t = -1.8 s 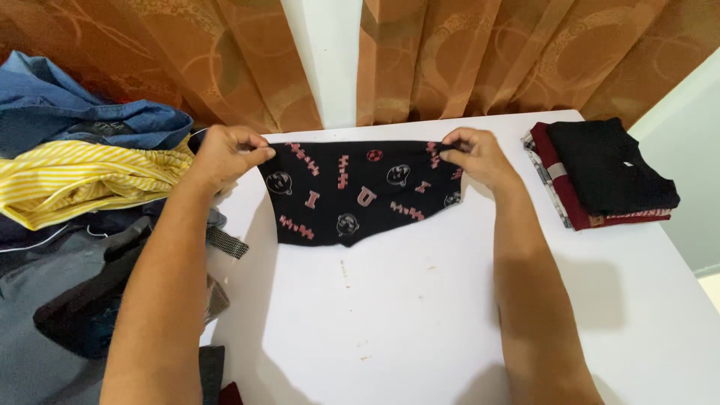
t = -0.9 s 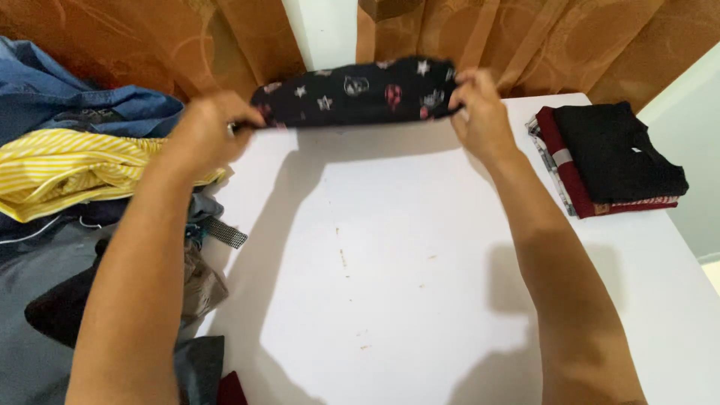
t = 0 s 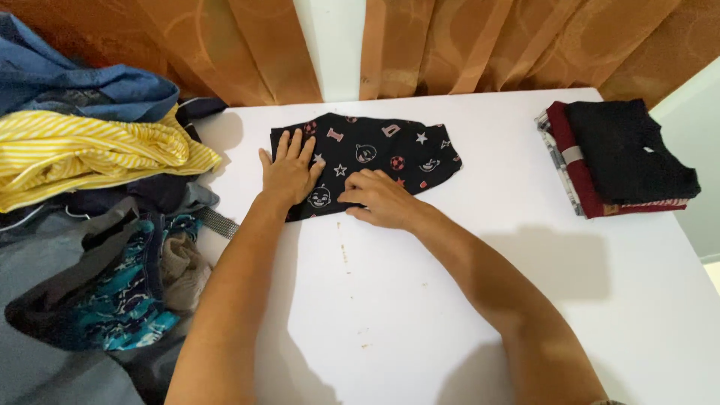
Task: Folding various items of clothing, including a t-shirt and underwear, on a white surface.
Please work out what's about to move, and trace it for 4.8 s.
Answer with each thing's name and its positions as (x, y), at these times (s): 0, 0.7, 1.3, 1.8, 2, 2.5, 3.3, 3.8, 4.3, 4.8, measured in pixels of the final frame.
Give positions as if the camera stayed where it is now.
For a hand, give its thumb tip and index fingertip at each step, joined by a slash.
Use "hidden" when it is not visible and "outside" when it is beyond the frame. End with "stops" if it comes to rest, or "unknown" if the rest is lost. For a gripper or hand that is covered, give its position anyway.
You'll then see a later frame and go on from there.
black printed shorts: (362, 158) (359, 166) (363, 162) (370, 167) (383, 166) (385, 163) (384, 164) (359, 174) (342, 174) (343, 176)
left hand: (321, 164)/(311, 139) (331, 170)/(315, 142) (382, 190)/(359, 139) (393, 214)/(368, 146) (410, 196)/(384, 138) (335, 156)/(321, 130) (335, 154)/(321, 132) (287, 116)/(320, 123) (321, 155)/(315, 136) (316, 159)/(306, 150)
right hand: (350, 212)/(344, 199) (416, 155)/(430, 148) (432, 144)/(447, 133) (442, 166)/(451, 131) (459, 153)/(462, 125) (472, 139)/(471, 121) (471, 139)/(467, 121) (390, 140)/(396, 94) (378, 184)/(377, 155) (391, 221)/(392, 200)

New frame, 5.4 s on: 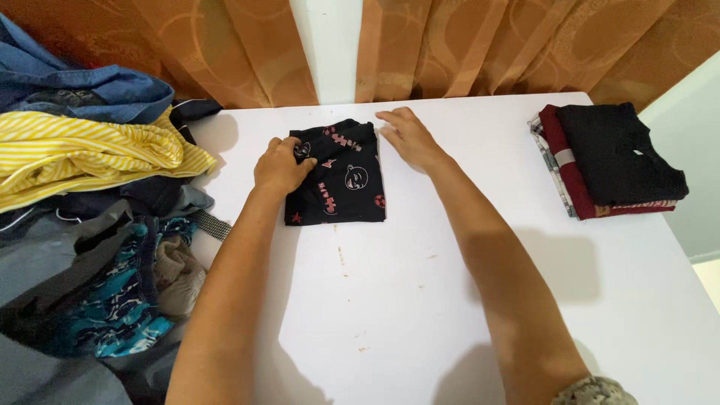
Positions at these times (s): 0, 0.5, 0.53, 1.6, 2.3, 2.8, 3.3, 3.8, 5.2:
black printed shorts: (336, 175) (344, 184) (344, 184) (344, 191) (344, 194) (346, 189) (350, 184) stops
left hand: (315, 163)/(296, 143) (337, 164)/(316, 145) (344, 168)/(319, 147) (334, 167)/(334, 149) (335, 171)/(327, 152) (309, 140)/(304, 136) (319, 141)/(312, 127) (332, 164)/(326, 144) (322, 162)/(315, 144)
right hand: (382, 131)/(378, 118) (383, 146)/(386, 147) (382, 147)/(385, 147) (354, 195)/(372, 150) (358, 236)/(360, 158) (372, 233)/(364, 150) (377, 229)/(367, 157) (367, 203)/(369, 149) (367, 175)/(368, 148)

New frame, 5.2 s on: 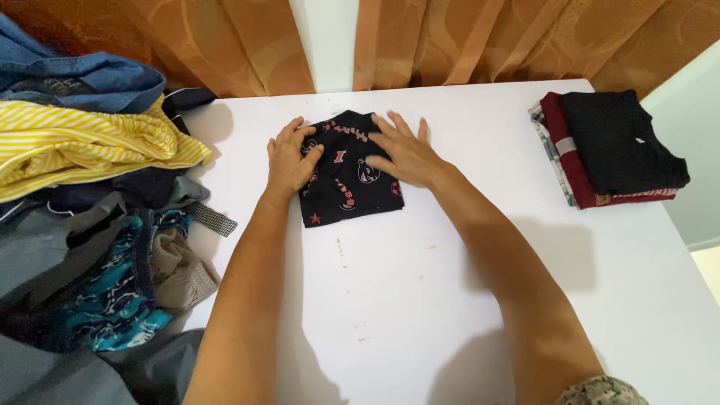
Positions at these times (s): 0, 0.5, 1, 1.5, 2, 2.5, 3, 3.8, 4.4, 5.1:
black printed shorts: (349, 171) (352, 167) (358, 173) (358, 175) (355, 169) (360, 166) (355, 163) (665, 66) (634, 136) (620, 132)
left hand: (321, 150)/(314, 131) (314, 148)/(307, 123) (332, 167)/(312, 154) (317, 161)/(303, 134) (308, 151)/(290, 126) (320, 155)/(310, 152) (322, 150)/(319, 123) (333, 181)/(321, 145) (333, 182)/(320, 148) (335, 184)/(322, 151)
right hand: (367, 163)/(369, 136) (378, 135)/(387, 121) (393, 157)/(398, 138) (381, 159)/(388, 148) (386, 150)/(386, 143) (381, 149)/(380, 145) (379, 145)/(374, 132) (717, 57)/outside (680, 140)/(681, 131) (657, 142)/(714, 132)

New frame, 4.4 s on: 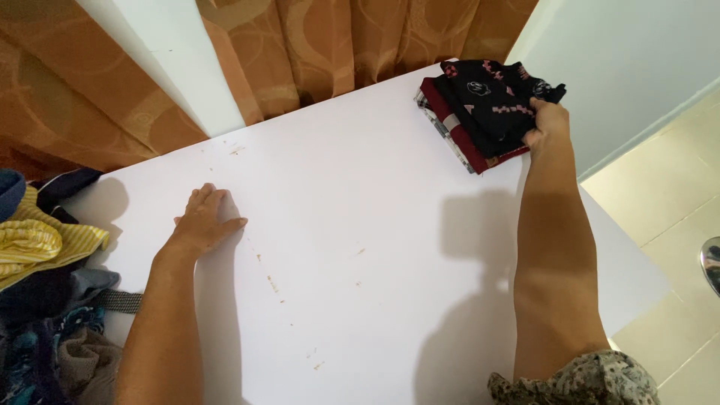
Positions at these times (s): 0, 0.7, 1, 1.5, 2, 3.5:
black printed shorts: (501, 99) (485, 100) (491, 101) (495, 101) (445, 121) (445, 121)
turquoise floral batik shorts: (28, 360) (28, 360) (28, 360) (28, 360) (28, 360) outside
left hand: (245, 223)/(224, 193) (248, 224)/(226, 196) (246, 224)/(224, 194) (248, 219)/(227, 188) (235, 232)/(211, 200) outside
right hand: (534, 93)/(533, 85) (514, 101)/(551, 81) (471, 123)/(481, 111) (504, 129)/(499, 125) (315, 177)/(308, 150) (255, 206)/(255, 180)

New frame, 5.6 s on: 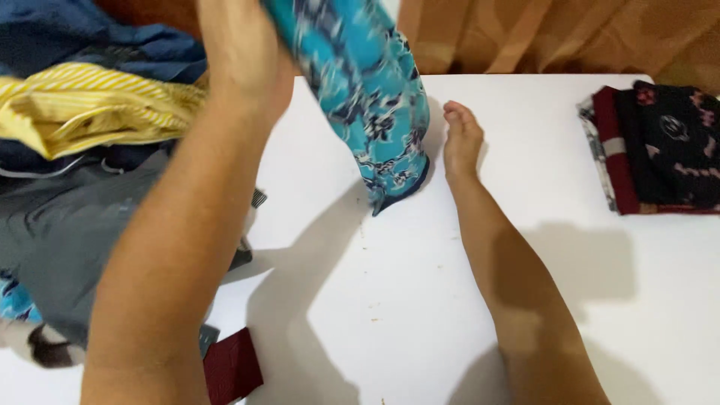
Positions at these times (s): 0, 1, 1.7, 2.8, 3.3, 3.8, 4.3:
turquoise floral batik shorts: hidden (346, 170) (402, 186) (424, 41) (419, 198) (412, 199) (439, 202)
right hand: (452, 114)/(445, 105) (399, 157)/(401, 146) (442, 109)/(438, 94) (535, 3)/outside (486, 196)/(502, 177) (475, 143)/(477, 133) (505, 132)/(501, 128)

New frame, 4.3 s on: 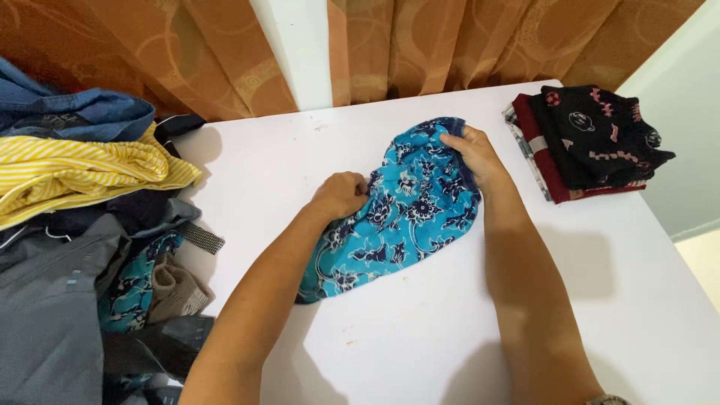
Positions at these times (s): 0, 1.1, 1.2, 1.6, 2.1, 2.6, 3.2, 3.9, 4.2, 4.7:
turquoise floral batik shorts: (394, 214) (394, 218) (392, 214) (372, 197) (373, 199) (363, 208) (358, 193) (357, 195) (356, 192) (343, 201)
left hand: (364, 197)/(362, 189) (353, 195)/(343, 182) (332, 181)/(327, 175) (270, 145)/(257, 132) (303, 188)/(292, 173) (281, 169)/(276, 161) (286, 158)/(270, 138) (275, 181)/(264, 160) (309, 214)/(303, 198) (259, 238)/(256, 230)
right hand: (442, 137)/(438, 133) (476, 126)/(472, 128) (472, 127)/(467, 127) (435, 130)/(440, 113) (429, 140)/(431, 141) (430, 152)/(444, 136) (402, 149)/(410, 126) (393, 170)/(405, 139) (396, 174)/(398, 144) (394, 190)/(403, 154)

